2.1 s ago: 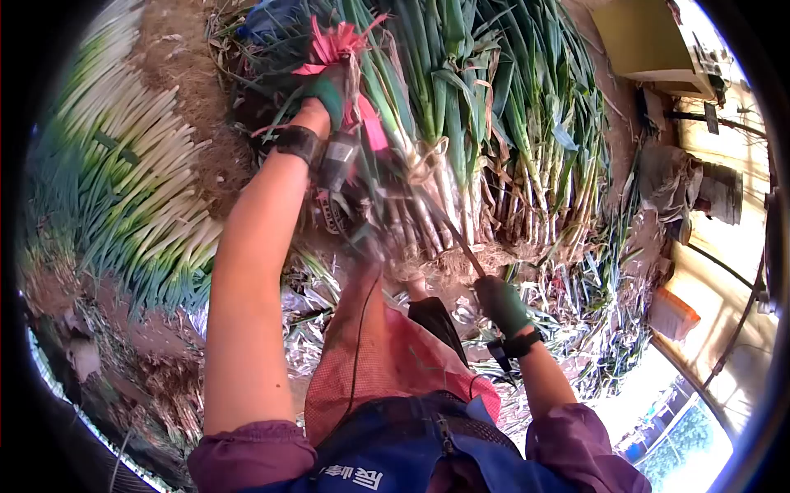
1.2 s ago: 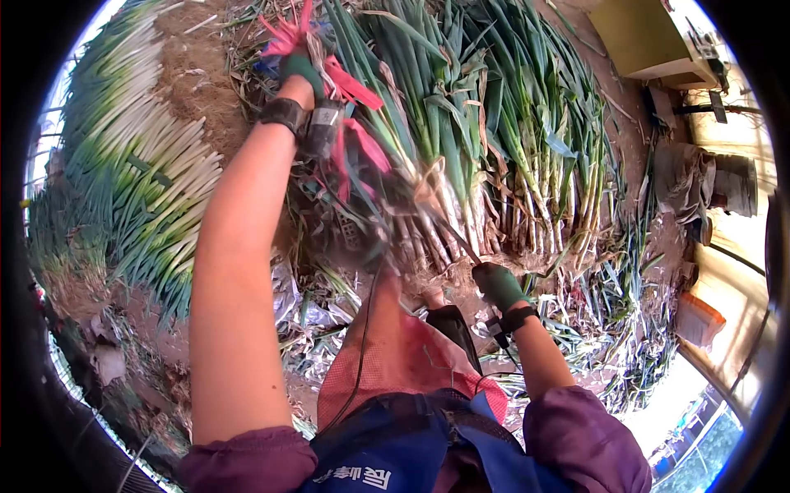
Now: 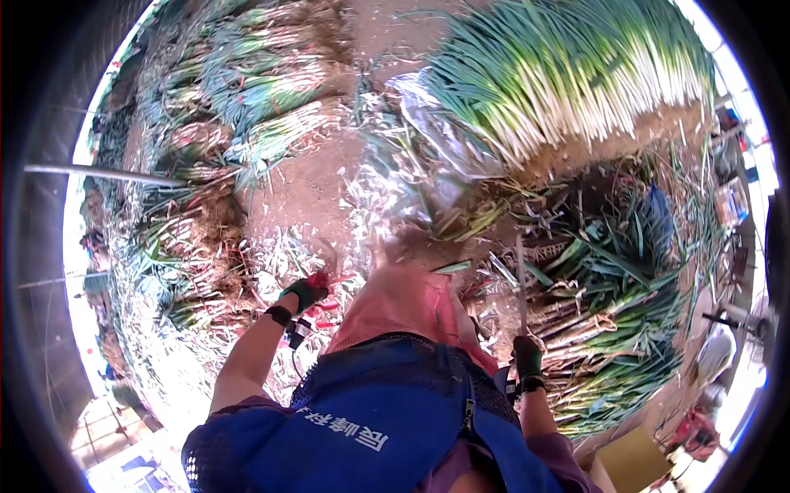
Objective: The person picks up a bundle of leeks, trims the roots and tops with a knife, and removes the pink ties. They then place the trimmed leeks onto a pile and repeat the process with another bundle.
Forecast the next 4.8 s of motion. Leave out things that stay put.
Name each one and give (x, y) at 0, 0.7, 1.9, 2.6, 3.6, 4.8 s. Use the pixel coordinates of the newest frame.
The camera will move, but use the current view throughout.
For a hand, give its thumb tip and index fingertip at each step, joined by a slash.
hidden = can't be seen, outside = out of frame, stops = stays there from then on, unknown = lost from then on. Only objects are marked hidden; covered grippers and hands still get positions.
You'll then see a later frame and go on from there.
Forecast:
long knife: (521, 290) (362, 207) (274, 95) (303, 103) (296, 103) (244, 134)
bunch of pink ties: (321, 287) (220, 251) (222, 168) (249, 147) (247, 142) (206, 115)
bundle of leeks: (286, 133) (286, 133) (286, 133) (289, 132) (285, 133) (236, 148)
left hand: (327, 292)/(324, 286) (220, 250)/(223, 256) (222, 166)/(225, 166) (252, 144)/(253, 147) (251, 140)/(252, 141) (200, 125)/(208, 120)
right hand: (516, 344)/(513, 349) (364, 265)/(365, 264) (263, 112)/(268, 116) (296, 117)/(298, 111) (288, 118)/(290, 119) (210, 170)/(215, 163)

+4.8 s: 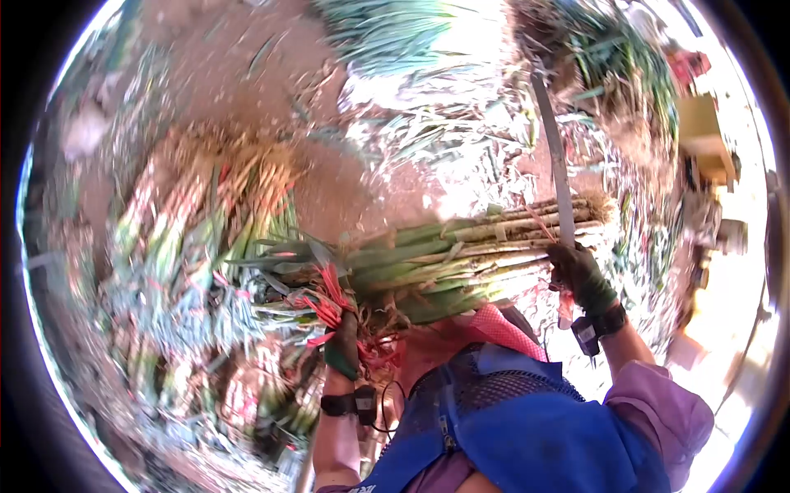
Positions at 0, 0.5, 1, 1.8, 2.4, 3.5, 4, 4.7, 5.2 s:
long knife: (557, 166) (644, 221) (691, 196) (713, 170) (702, 122) (674, 140) (692, 154) (686, 99) (678, 84)
bunch of pink ties: (336, 308) (518, 197) (652, 102) (692, 86) (689, 57) (653, 104) (633, 103) (657, 61) (652, 63)
bundle of leeks: (444, 261) (567, 233) (637, 163) (669, 124) (660, 86) (633, 97) stops
left hand: (354, 326)/(350, 305) (533, 215)/(519, 216) (657, 114)/(653, 122) (694, 87)/(689, 88) (691, 57)/(688, 59) (661, 119)/(655, 116) (639, 113)/(634, 114) (660, 65)/(653, 63) (653, 66)/(648, 62)
right hand: (553, 267)/(548, 254) (628, 279)/(629, 273) (687, 221)/(682, 225) (712, 174)/(707, 176) (697, 127)/(695, 129) (677, 146)/(676, 149) (702, 166)/(702, 169) (694, 112)/(692, 115) (679, 95)/(678, 95)

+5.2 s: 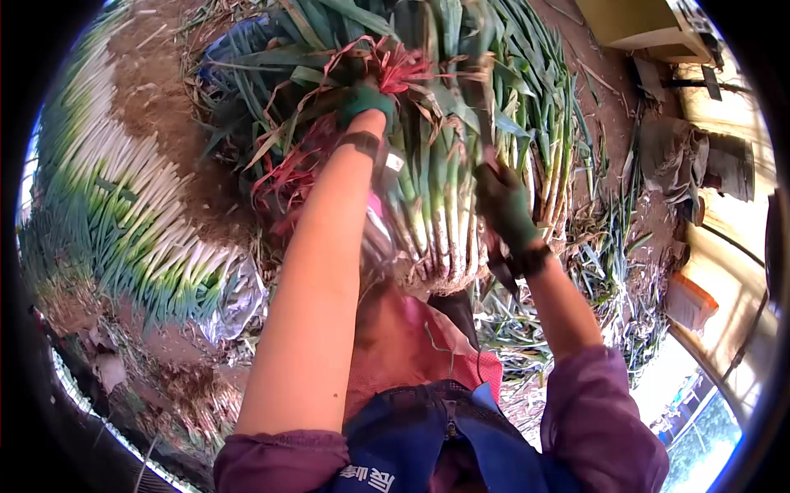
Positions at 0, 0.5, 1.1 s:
long knife: (485, 99) (495, 263) (354, 308)
bunch of pink ties: (385, 71) (273, 231) (362, 475)
left hand: (386, 89)/(373, 79) (288, 250)/(294, 236) (370, 469)/(372, 465)
right hand: (486, 167)/(480, 170) (515, 341)/(512, 346) (432, 339)/(443, 342)

